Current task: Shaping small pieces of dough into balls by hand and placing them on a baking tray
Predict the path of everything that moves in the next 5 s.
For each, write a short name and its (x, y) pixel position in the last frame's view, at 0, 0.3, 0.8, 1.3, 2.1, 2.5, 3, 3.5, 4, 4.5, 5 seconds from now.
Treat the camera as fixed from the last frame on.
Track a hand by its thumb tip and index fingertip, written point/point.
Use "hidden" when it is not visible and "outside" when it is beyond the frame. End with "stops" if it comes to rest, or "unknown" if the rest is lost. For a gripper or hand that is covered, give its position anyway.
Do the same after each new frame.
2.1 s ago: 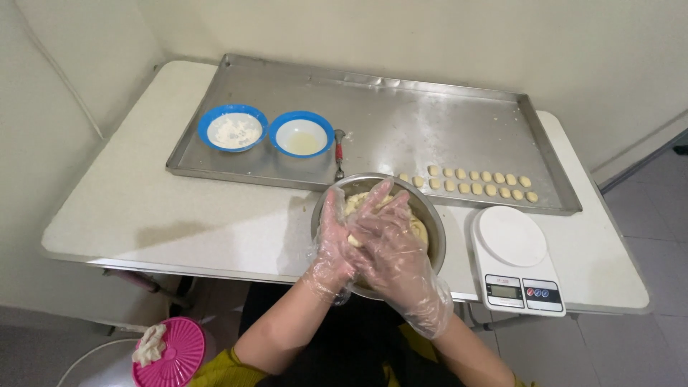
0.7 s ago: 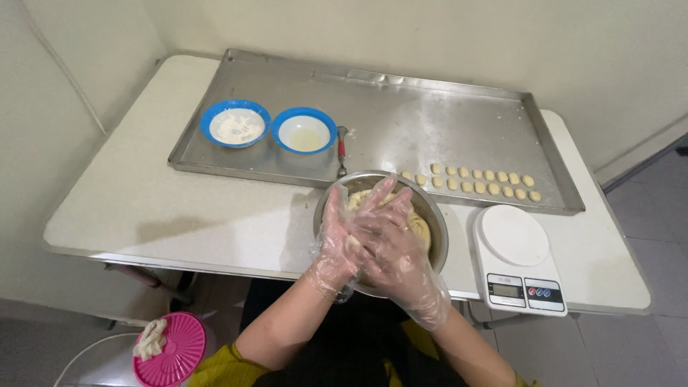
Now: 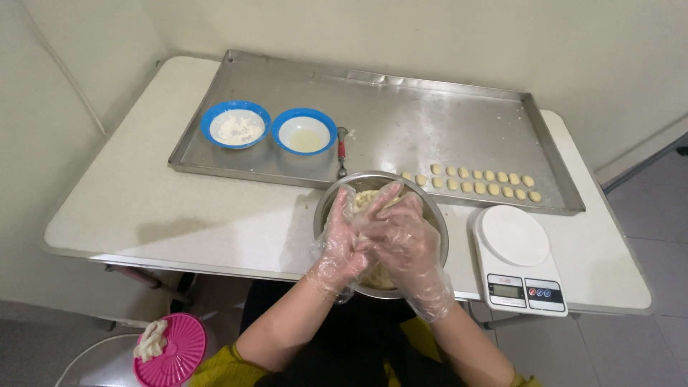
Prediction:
small pale dough piece: (359, 241) (361, 240) (364, 238) (364, 236) (363, 234) (360, 231) (366, 234) (370, 241) (366, 243) (365, 236) (355, 226)
left hand: (342, 187)/(398, 183) (339, 188)/(394, 184) (337, 187)/(395, 179) (342, 188)/(402, 183) (339, 188)/(398, 183) (340, 183)/(400, 179) (333, 188)/(389, 202) (341, 183)/(390, 206) (344, 186)/(395, 208) (339, 188)/(404, 193) (315, 194)/(364, 173)
right hand: (366, 242)/(377, 220) (391, 238)/(399, 207) (352, 242)/(363, 224) (358, 245)/(365, 241) (363, 240)/(362, 221) (364, 234)/(366, 221) (380, 238)/(379, 215) (374, 256)/(374, 234) (366, 247)/(366, 239) (376, 234)/(376, 230) (398, 237)/(402, 232)

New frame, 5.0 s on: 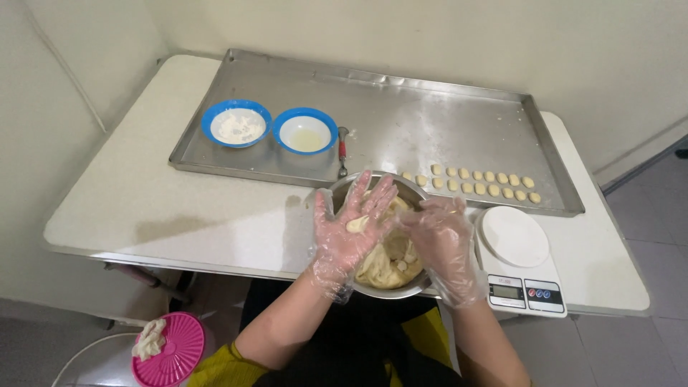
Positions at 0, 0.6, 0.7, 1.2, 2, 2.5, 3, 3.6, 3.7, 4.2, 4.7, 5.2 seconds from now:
small pale dough piece: (357, 225) (356, 225) (356, 225) (362, 228) (361, 229) (360, 231) (358, 228) (357, 226) (356, 227) (365, 229) (382, 232) (377, 228)
left hand: (317, 192)/(367, 172) (316, 193)/(364, 173) (315, 192)/(363, 173) (328, 187)/(379, 174) (332, 188)/(383, 176) (331, 188)/(382, 175) (323, 193)/(369, 174) (316, 192)/(360, 172) (316, 193)/(361, 172) (328, 193)/(370, 177) (328, 190)/(376, 174) (330, 188)/(378, 178)
right hand: (399, 236)/(403, 231) (395, 242)/(402, 210) (396, 236)/(403, 205) (380, 226)/(383, 218) (372, 219)/(374, 223) (367, 231)/(375, 235) (387, 239)/(393, 237) (400, 244)/(404, 242) (401, 251)/(403, 245) (365, 239)/(371, 222) (367, 240)/(375, 225) (359, 230)/(369, 210)

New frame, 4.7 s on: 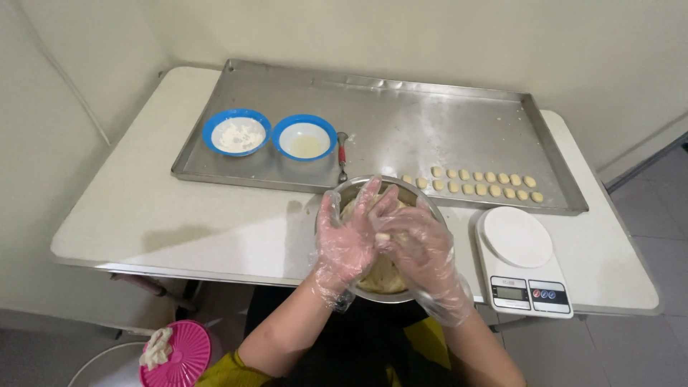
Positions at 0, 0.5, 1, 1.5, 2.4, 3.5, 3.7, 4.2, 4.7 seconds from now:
small pale dough piece: (382, 236) (377, 233) (371, 234) (362, 234) stops
right hand: (366, 246)/(374, 231) (357, 236)/(368, 215) (362, 240)/(367, 221) (360, 240)/(367, 226) (392, 253)/(399, 248) (395, 238)/(403, 233) (396, 236)/(405, 230) (382, 223)/(392, 218) (383, 224)/(394, 219)

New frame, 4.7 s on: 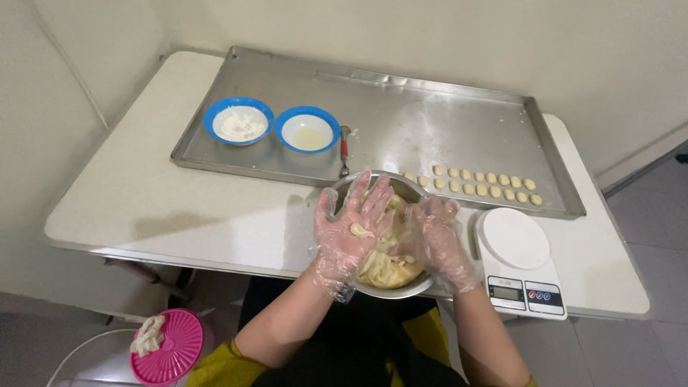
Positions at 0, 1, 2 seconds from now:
small pale dough piece: (360, 230) (368, 244) hidden
left hand: (322, 189)/(365, 174) (331, 195)/(376, 185) (326, 195)/(372, 180)
right hand: (385, 219)/(396, 215) (368, 256)/(360, 225) (355, 250)/(347, 237)

